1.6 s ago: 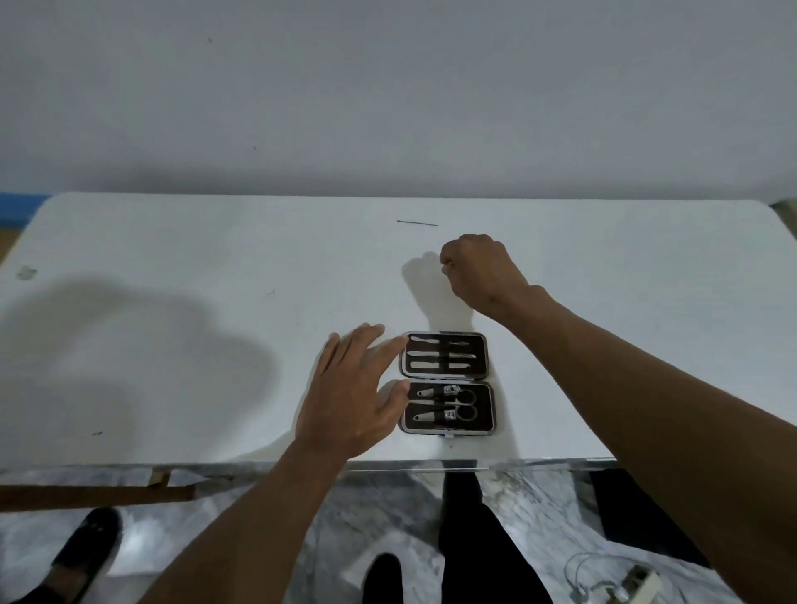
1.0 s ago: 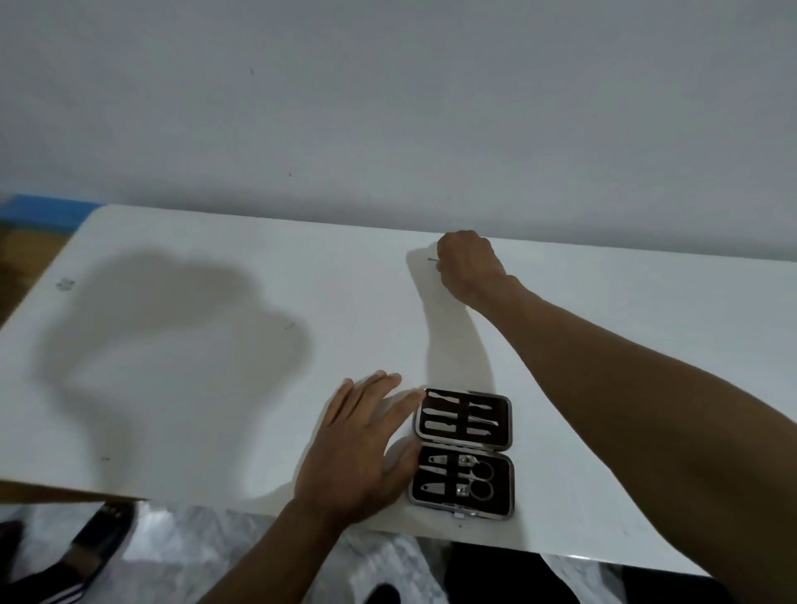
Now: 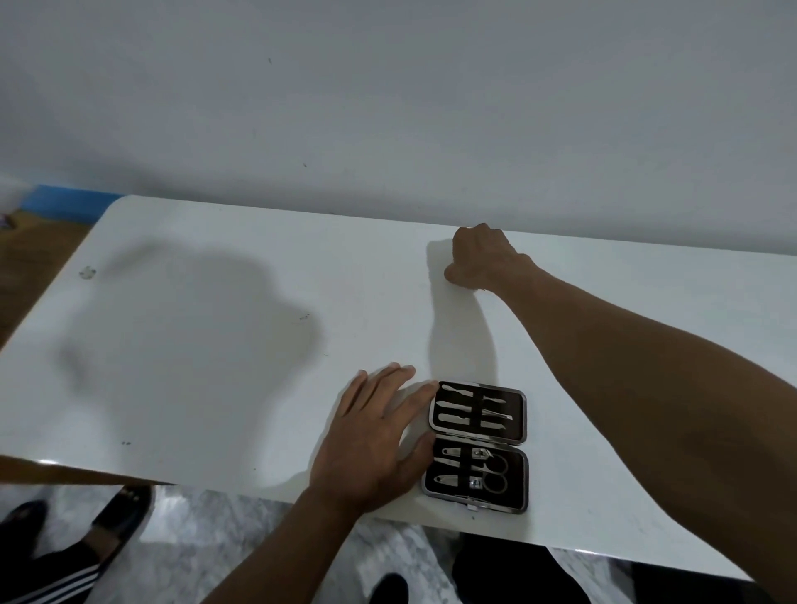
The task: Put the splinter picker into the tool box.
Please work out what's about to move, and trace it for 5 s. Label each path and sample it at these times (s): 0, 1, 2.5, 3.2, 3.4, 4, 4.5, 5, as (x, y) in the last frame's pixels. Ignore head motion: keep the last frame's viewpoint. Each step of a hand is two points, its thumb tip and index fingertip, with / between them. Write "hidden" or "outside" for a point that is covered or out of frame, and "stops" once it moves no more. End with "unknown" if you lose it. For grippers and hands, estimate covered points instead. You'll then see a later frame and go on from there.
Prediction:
thin metal splinter picker: hidden (525, 382) (500, 410) (472, 401) (466, 398) stops
right hand: (462, 263)/(467, 252) (537, 385)/(532, 381) (537, 410)/(515, 408) (521, 406)/(501, 406) (515, 402)/(494, 404) (509, 400)/(492, 396) (517, 407)/(503, 400) (522, 474)/(529, 449)

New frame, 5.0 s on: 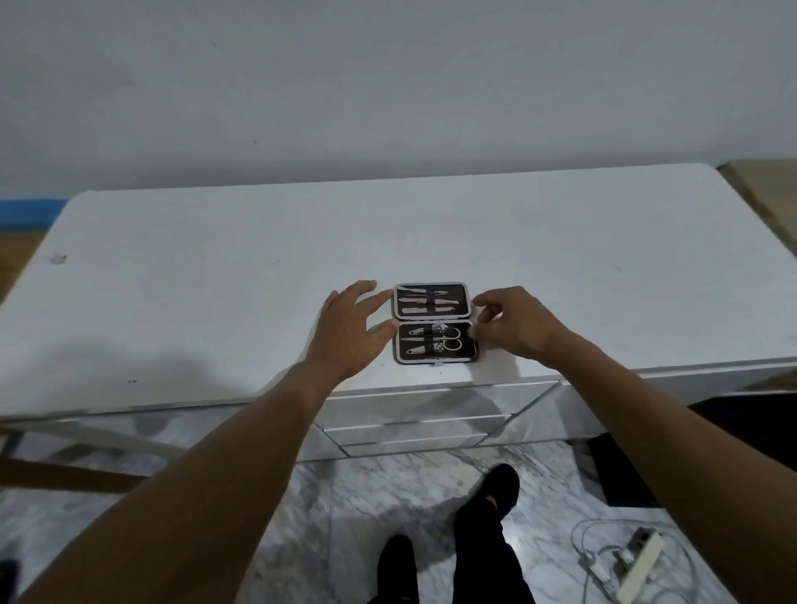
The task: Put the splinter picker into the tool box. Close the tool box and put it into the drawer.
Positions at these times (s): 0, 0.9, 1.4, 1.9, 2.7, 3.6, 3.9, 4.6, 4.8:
white cabinet drawer: (421, 405) (421, 405) (421, 405) (421, 405) (421, 405) (421, 405) (421, 405) (429, 424) (431, 442)
left hand: (395, 317)/(388, 291) (386, 329)/(395, 320) (394, 333)/(387, 301) (396, 309)/(407, 314) (405, 351)/(398, 327) (401, 359)/(395, 326) (402, 444)/(397, 417) (409, 444)/(382, 397) (414, 483)/(385, 425)
right hand: (472, 330)/(475, 317) (474, 331)/(461, 325) (469, 329)/(459, 298) (455, 309)/(456, 292) (466, 351)/(465, 326) (460, 366)/(465, 334) (456, 435)/(462, 401) (446, 425)/(464, 383) (452, 460)/(470, 414)

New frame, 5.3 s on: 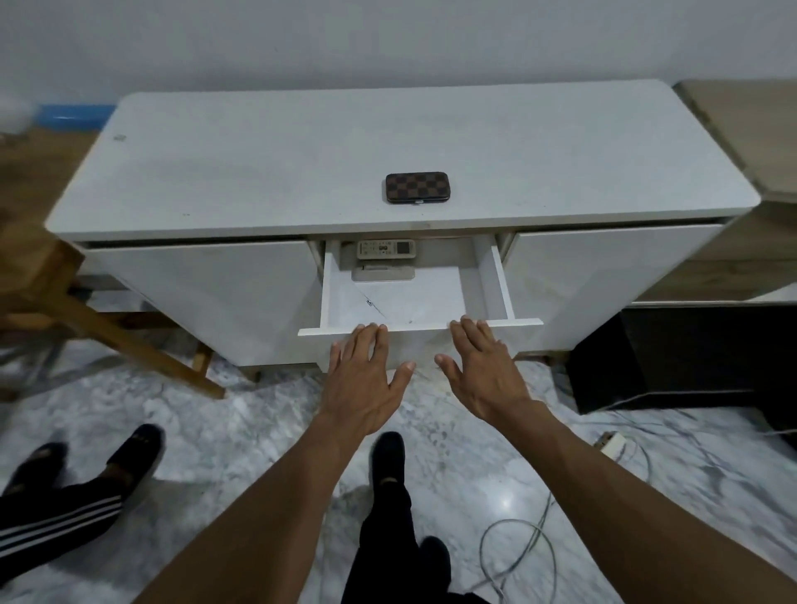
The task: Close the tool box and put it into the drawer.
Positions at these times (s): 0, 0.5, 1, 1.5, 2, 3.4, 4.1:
brown checkered manicure tool case: (417, 187) (417, 187) (417, 187) (412, 186) (410, 177) (414, 311) (416, 301)
white cabinet drawer: (421, 344) (424, 368) stops
left hand: (407, 360)/(381, 323) (412, 394)/(383, 348) (396, 306)/(380, 290) (371, 194)/(363, 172) (363, 193)/(356, 180) (375, 210)/(360, 188) (378, 221)/(362, 199)
right hand: (441, 352)/(455, 318) (445, 381)/(460, 342) (438, 302)/(453, 292) (411, 188)/(419, 166) (400, 190)/(410, 167) (412, 324)/(416, 293) (424, 292)/(435, 275)

